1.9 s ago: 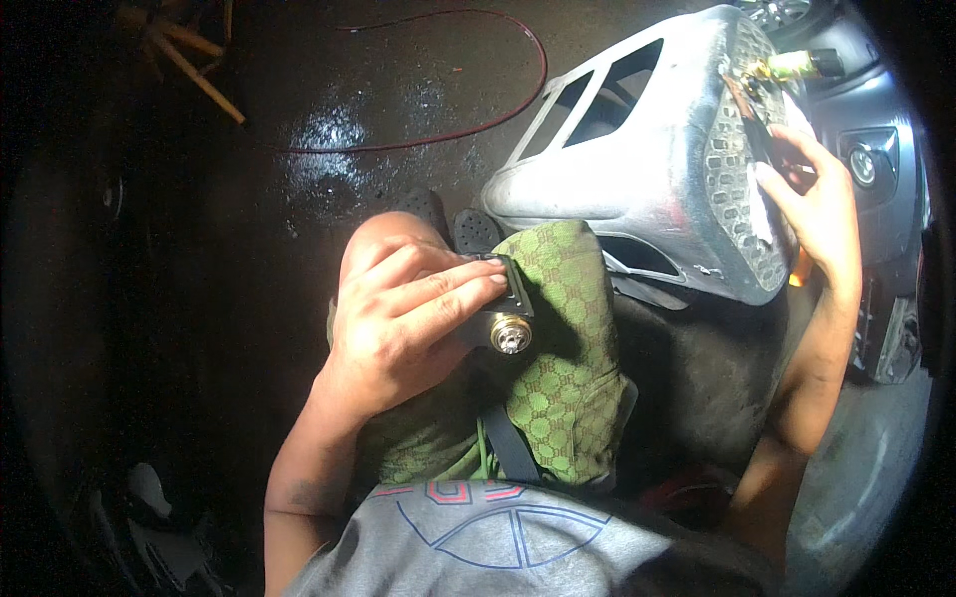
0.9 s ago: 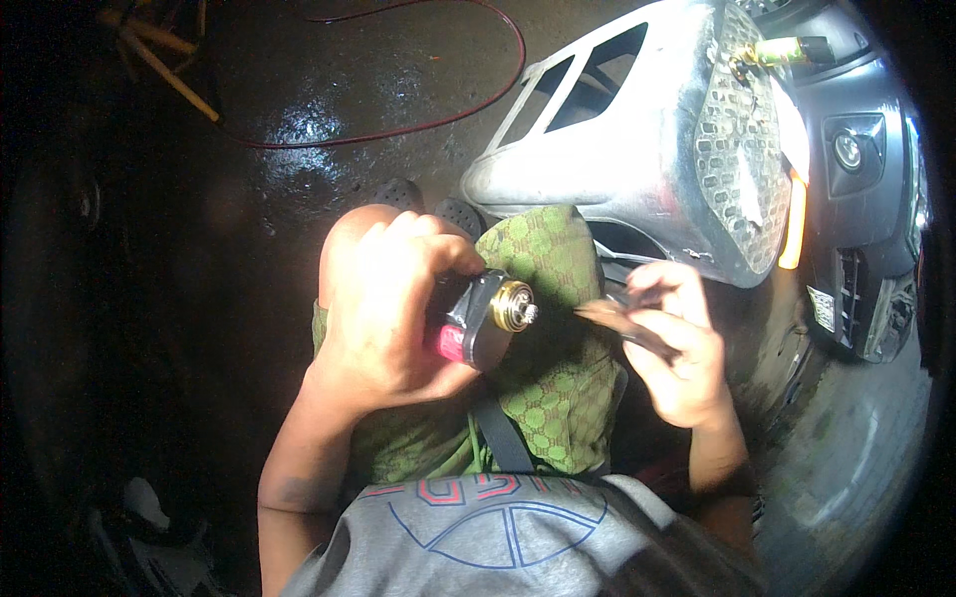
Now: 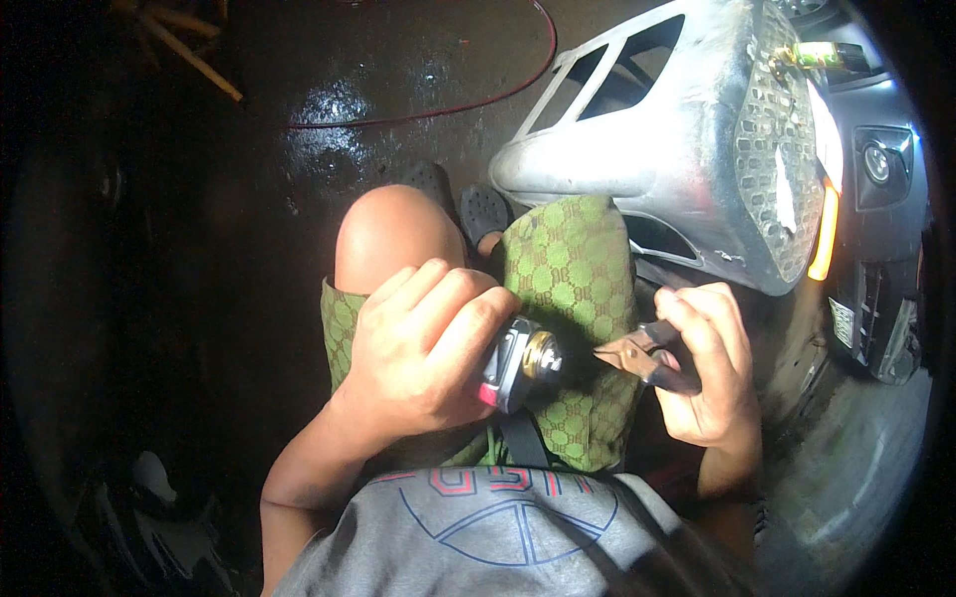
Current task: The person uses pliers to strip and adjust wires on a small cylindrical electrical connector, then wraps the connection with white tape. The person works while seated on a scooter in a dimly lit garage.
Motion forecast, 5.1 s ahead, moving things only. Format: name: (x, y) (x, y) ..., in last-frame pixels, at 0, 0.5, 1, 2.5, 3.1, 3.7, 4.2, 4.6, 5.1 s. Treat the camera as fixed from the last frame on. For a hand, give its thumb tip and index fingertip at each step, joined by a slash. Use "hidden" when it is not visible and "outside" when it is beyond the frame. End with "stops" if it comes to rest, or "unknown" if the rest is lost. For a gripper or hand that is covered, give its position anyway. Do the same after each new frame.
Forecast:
black and pink vape mod with brass top: (505, 363) (516, 366) (516, 369) (563, 343) (638, 370) (613, 371) (550, 444) (526, 436) (517, 453)
rusty cutting pliers with black handles: (654, 358) (638, 370) (634, 373) (666, 357) (686, 398) (701, 381) (627, 320) (580, 378) (599, 376)
left hand: (500, 367)/(510, 293) (500, 363)/(507, 299) (493, 352)/(510, 303) (516, 367)/(556, 298) (603, 375)/(647, 332) (573, 384)/(637, 326) (574, 485)/(586, 454) (527, 489)/(559, 454) (540, 500)/(559, 471)
right hand: (656, 355)/(659, 290) (669, 366)/(660, 308) (673, 370)/(657, 316) (665, 377)/(679, 328) (673, 410)/(691, 397) (715, 406)/(716, 388) (624, 380)/(634, 368) (602, 393)/(584, 380) (608, 385)/(582, 407)

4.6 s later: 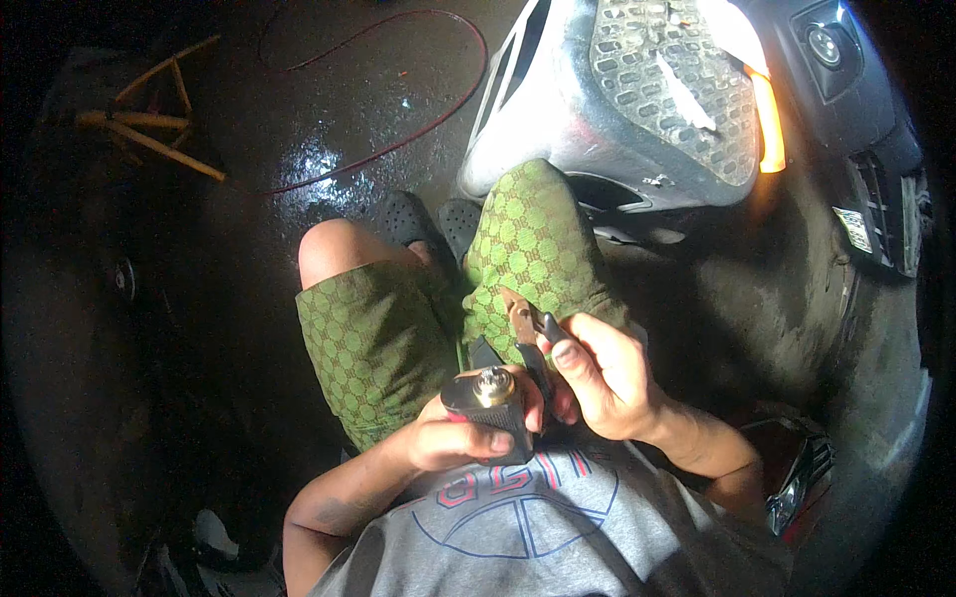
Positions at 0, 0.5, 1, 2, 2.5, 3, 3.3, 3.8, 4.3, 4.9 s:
black and pink vape mod with brass top: (487, 403) (477, 419) (481, 415) (468, 409) (493, 394) (508, 426) (428, 345) (445, 347) stops
rusty cutting pliers with black handles: (533, 340) (548, 333) (551, 328) (533, 338) (528, 298) (522, 274) (555, 319) (529, 310) (533, 313) (536, 310)
left hand: (491, 452)/(531, 419) (506, 462)/(525, 433) (512, 463)/(525, 405) (482, 449)/(504, 428) (521, 427)/(526, 384) (511, 432)/(508, 379) (428, 359)/(408, 310) (433, 358)/(416, 313) (436, 358)/(418, 311) (441, 361)/(421, 310)
right hand: (554, 349)/(544, 343) (556, 339)/(546, 369) (565, 346)/(538, 369) (531, 354)/(523, 374) (519, 354)/(533, 288) (532, 308)/(492, 263) (570, 312)/(533, 271) (561, 301)/(505, 263) (557, 308)/(513, 269) (542, 308)/(518, 273)

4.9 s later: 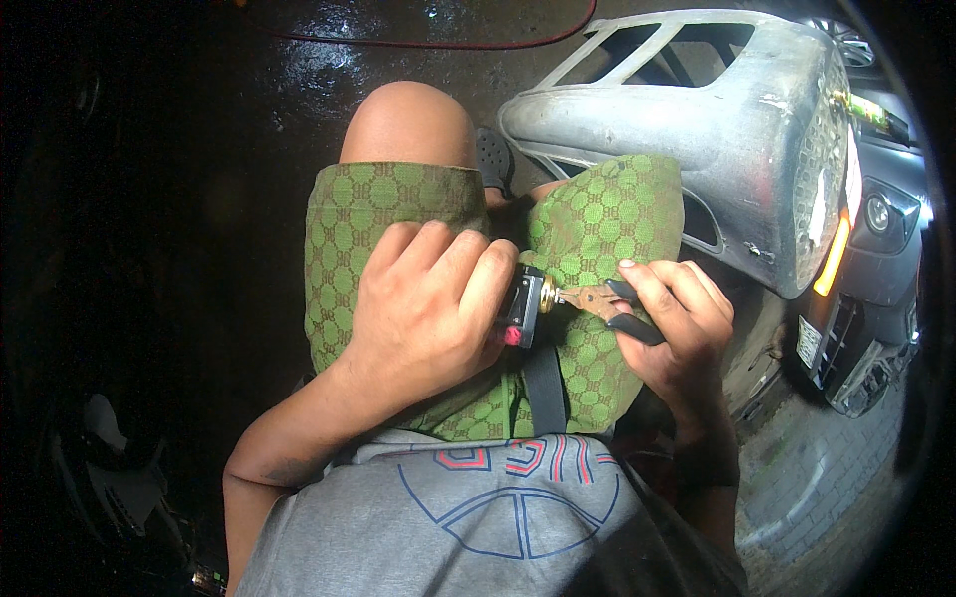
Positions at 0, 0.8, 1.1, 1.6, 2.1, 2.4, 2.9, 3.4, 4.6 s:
black and pink vape mod with brass top: (517, 306) (509, 305) (538, 350) (526, 348) (549, 363) (550, 364) (514, 318) stops
rusty cutting pliers with black handles: (615, 306) (641, 298) (617, 283) (595, 304) (605, 284) (586, 278) (634, 312) (625, 308) (621, 300)
left hand: (486, 319)/(503, 256) (486, 319)/(504, 254) (574, 387)/(558, 324) (581, 395)/(575, 346) (558, 367)/(568, 314) (547, 387)/(557, 306) (489, 351)/(519, 259) (491, 350)/(520, 256) (490, 340)/(514, 255)
right hand: (612, 303)/(622, 264) (647, 338)/(649, 335) (611, 331)/(608, 313) (592, 356)/(585, 341) (554, 372)/(602, 233) (581, 358)/(564, 243) (651, 312)/(643, 252) (647, 313)/(638, 256) (638, 299)/(632, 244)

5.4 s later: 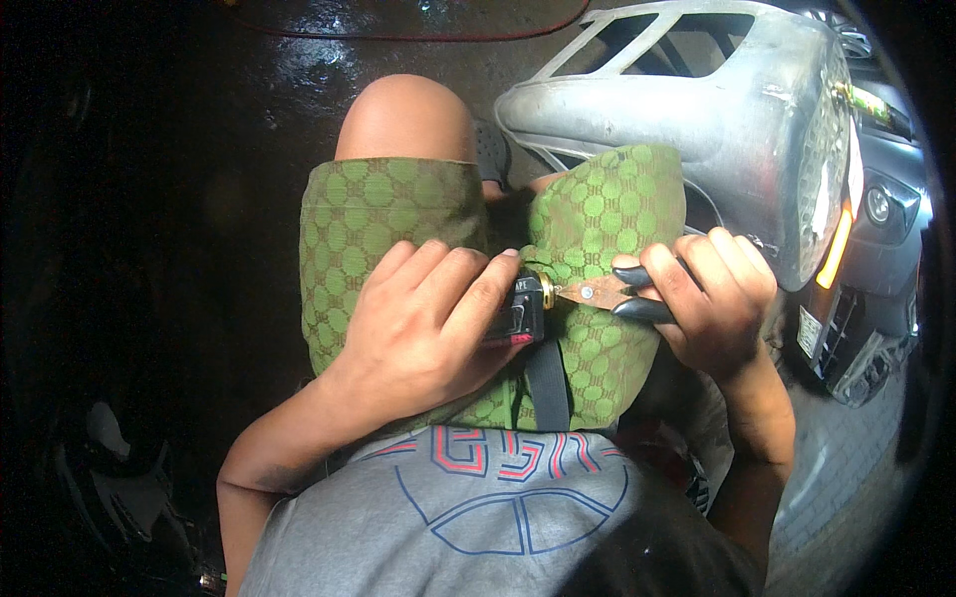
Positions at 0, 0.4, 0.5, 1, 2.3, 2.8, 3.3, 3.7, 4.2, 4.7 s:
black and pink vape mod with brass top: (515, 310) (515, 311) (517, 310) (487, 306) (519, 367) (497, 405) (471, 300) (481, 319) (497, 312) (500, 290)
rusty cutting pliers with black handles: (621, 293) (636, 290) (652, 295) (728, 266) (616, 281) (647, 327) (647, 301) (667, 312) (654, 314) (676, 306)
left hand: (493, 337)/(516, 255) (493, 343)/(516, 254) (493, 344)/(515, 255) (521, 374)/(513, 236) (550, 434)/(570, 382) (518, 449)/(542, 397) (523, 386)/(504, 290) (515, 391)/(499, 301) (499, 371)/(490, 284) (499, 325)/(500, 248)
right hand: (639, 280)/(653, 255) (649, 297)/(665, 290) (658, 298)/(670, 296) (692, 309)/(711, 298) (647, 307)/(600, 336) (634, 359)/(632, 352) (640, 307)/(648, 235) (673, 289)/(677, 233) (668, 302)/(665, 250) (682, 293)/(694, 255)

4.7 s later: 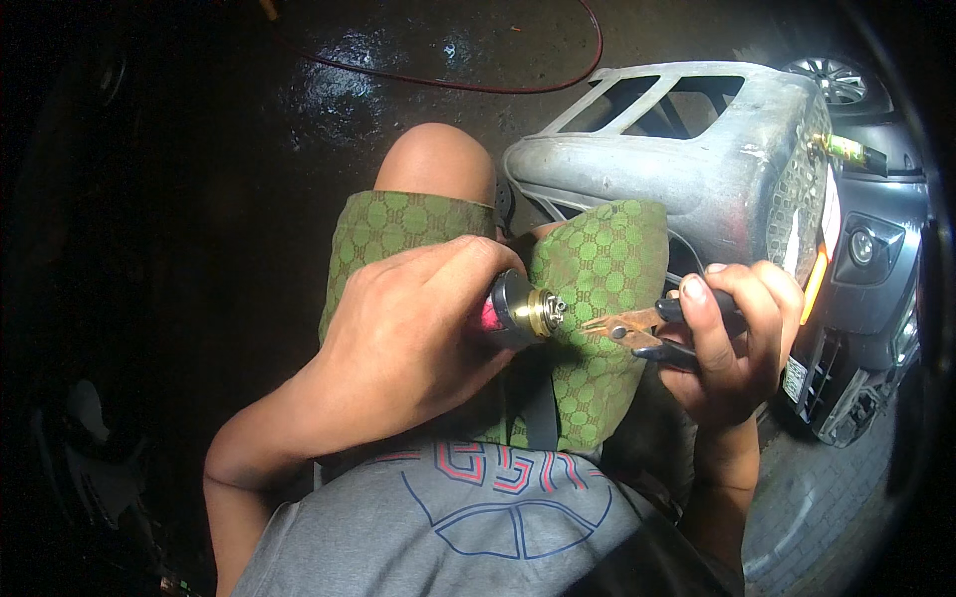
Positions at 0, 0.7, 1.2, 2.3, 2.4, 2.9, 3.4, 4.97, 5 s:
black and pink vape mod with brass top: (508, 310) (512, 322) (511, 324) (514, 338) (519, 339) (523, 337) (520, 332) (584, 301) (595, 301)
rusty cutting pliers with black handles: (654, 330) (639, 325) (639, 325) (642, 336) (644, 335) (643, 331) (633, 330) (665, 300) (670, 298)
left hand: (504, 342)/(512, 274) (517, 382)/(502, 285) (517, 389)/(501, 288) (505, 386)/(507, 295) (508, 389)/(512, 300) (509, 383)/(505, 302) (500, 379)/(495, 307) (585, 319)/(597, 272) (606, 328)/(621, 270)
right hand: (661, 322)/(668, 284) (655, 324)/(654, 275) (662, 324)/(658, 273) (657, 317)/(671, 286) (655, 321)/(675, 291) (649, 325)/(671, 308) (663, 312)/(676, 312) (670, 307)/(680, 284) (667, 308)/(678, 287)

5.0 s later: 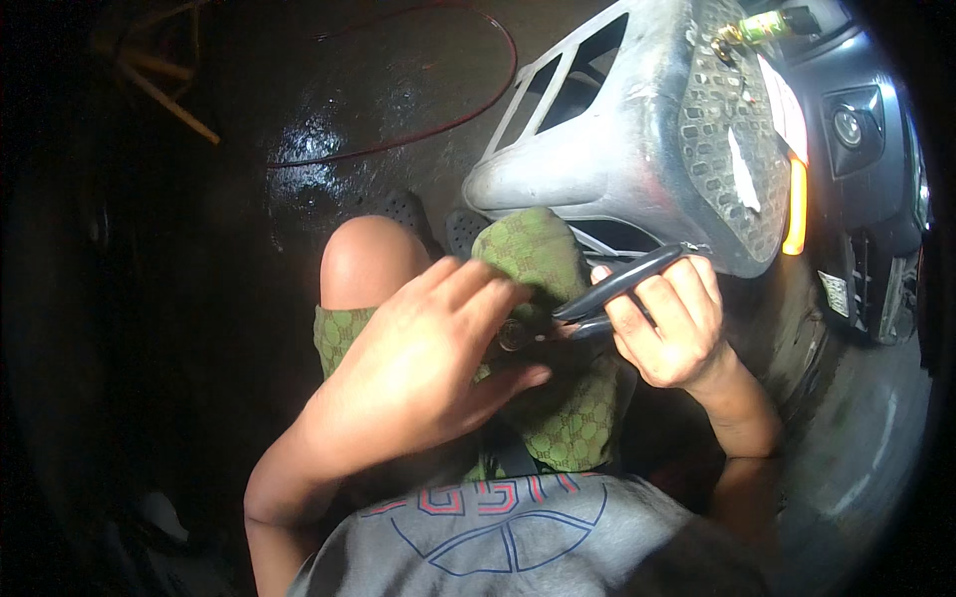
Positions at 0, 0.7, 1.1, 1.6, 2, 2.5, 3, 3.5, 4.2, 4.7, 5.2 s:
black and pink vape mod with brass top: (508, 334) hidden hidden (497, 334) (492, 346) (485, 342) (481, 368) (481, 365) (439, 339) (446, 362) (448, 368)
rusty cutting pliers with black handles: (609, 296) hidden hidden (729, 309) (689, 324) (644, 284) (614, 277) (613, 284) (629, 282) (599, 326) (587, 327)
left hand: (530, 356)/(526, 294) (682, 293)/(674, 278) (688, 301)/(668, 279) (481, 364)/(487, 301) (463, 370)/(488, 298) (460, 370)/(475, 294) (482, 391)/(475, 324) (473, 378)/(471, 315) (464, 367)/(449, 311) (478, 400)/(461, 341) (476, 407)/(463, 344)
right hand: (611, 306)/(612, 282) (612, 331)/(620, 323) (612, 340)/(628, 321) (737, 354)/(695, 320) (678, 389)/(668, 357) (544, 357)/(580, 323) (542, 337)/(538, 312) (526, 356)/(528, 328) (587, 335)/(600, 276) (595, 308)/(606, 258) (581, 325)/(599, 261)

